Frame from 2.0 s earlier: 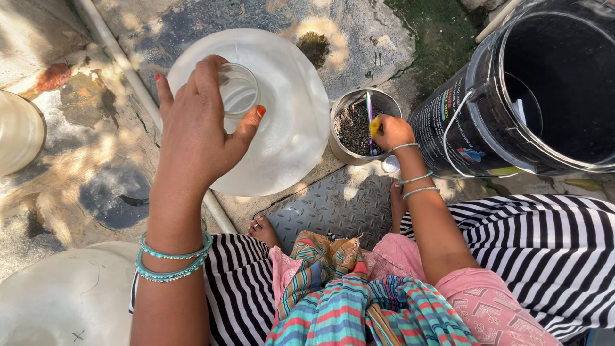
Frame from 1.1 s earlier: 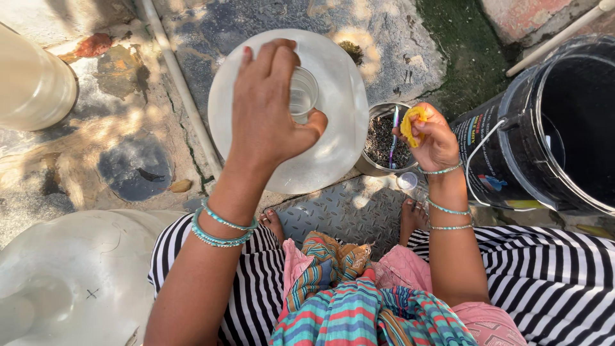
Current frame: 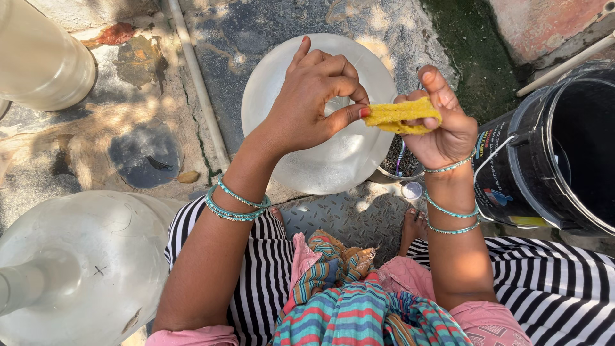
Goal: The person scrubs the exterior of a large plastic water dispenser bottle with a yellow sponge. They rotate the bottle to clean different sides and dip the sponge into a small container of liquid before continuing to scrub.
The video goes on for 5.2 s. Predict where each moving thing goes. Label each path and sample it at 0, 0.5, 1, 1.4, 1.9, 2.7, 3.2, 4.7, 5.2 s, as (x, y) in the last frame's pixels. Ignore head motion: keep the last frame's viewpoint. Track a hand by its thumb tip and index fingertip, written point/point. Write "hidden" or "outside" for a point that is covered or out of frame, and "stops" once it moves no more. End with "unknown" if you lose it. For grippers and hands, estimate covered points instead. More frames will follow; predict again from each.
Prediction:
large clear plastic water bottle: (319, 113) (319, 117) (317, 117) (317, 116) (313, 112) (286, 102) (284, 101) (278, 99) (273, 101)
yellow sponge: (401, 115) (389, 104) (384, 92) (380, 117) (390, 65) (320, 66) (341, 68) (340, 118) (304, 102)
left hand: (366, 117)/(362, 111) (358, 114)/(361, 108) (359, 86)/(352, 91) (369, 107)/(373, 90) (357, 115)/(365, 86) (290, 77)/(287, 71) (273, 66)/(272, 63) (293, 54)/(281, 52) (288, 61)/(279, 59)
right hand: (432, 112)/(429, 88) (408, 99)/(414, 71) (414, 82)/(415, 58) (390, 100)/(378, 85) (390, 77)/(402, 74) (309, 115)/(304, 84) (317, 115)/(340, 68) (301, 171)/(317, 125) (293, 162)/(302, 106)

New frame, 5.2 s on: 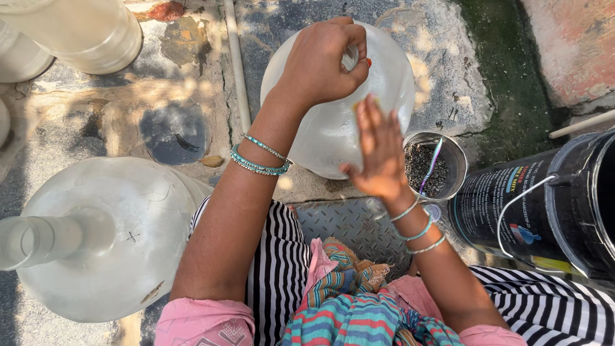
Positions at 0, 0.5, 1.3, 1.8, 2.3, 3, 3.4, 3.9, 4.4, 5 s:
large clear plastic water bottle: (337, 100) (343, 96) (345, 96) (345, 95) (345, 95) (328, 90) (323, 96) (324, 100) (324, 96) (325, 91)
yellow sponge: (365, 106) (367, 129) (398, 153) hidden hidden (367, 130) (387, 94) (381, 89) (375, 84) (373, 105)
small round metal container: (431, 166) (431, 166) (431, 166) (439, 151) (445, 156) stops
left hand: (362, 63)/(354, 60) (352, 73)/(358, 62) (315, 43)/(305, 37) unknown
right hand: (341, 164)/(362, 110) (316, 179)/(335, 120) (409, 150)/(408, 143) (412, 182)/(422, 177) (452, 173)/(453, 165) (339, 165)/(367, 121) (389, 129)/(382, 90) (413, 80)/(386, 63) (368, 135)/(373, 84) (367, 136)/(363, 100)

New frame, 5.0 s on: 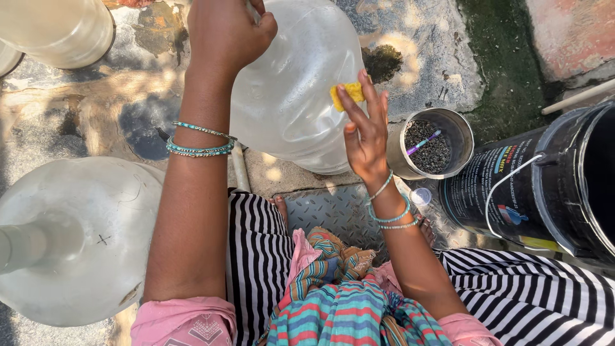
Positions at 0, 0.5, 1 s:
yellow sponge: (347, 95) (346, 125) (328, 147)
left hand: (261, 21)/(257, 20) (257, 18)/(255, 19) (243, 14)/(246, 10)
right hand: (341, 129)/(337, 90) (317, 155)/(349, 116) (312, 182)/(337, 134)

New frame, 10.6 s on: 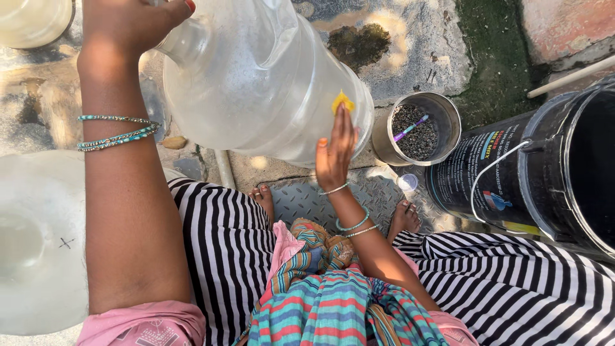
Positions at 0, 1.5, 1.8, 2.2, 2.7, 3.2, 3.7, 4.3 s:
large clear plastic water bottle: (264, 77) (264, 78) (260, 78) (270, 81) (267, 77) (267, 84) (264, 87) (280, 87)
yellow sponge: (342, 104) (313, 109) (339, 63) (299, 131) (294, 84) (304, 41) (304, 36) (300, 77)
left hand: (186, 8)/outside (170, 10)/outside (182, 19)/(162, 13) (182, 11)/outside (191, 9)/(177, 3) (205, 15)/(191, 8) (234, 32)/(216, 14) (274, 33)/(249, 18)
right hand: (326, 139)/(346, 110) (310, 151)/(323, 119) (352, 68)/(348, 57) (278, 161)/(305, 122) (282, 150)/(301, 90) (327, 70)/(316, 26) (316, 58)/(312, 34) (282, 127)/(285, 79)

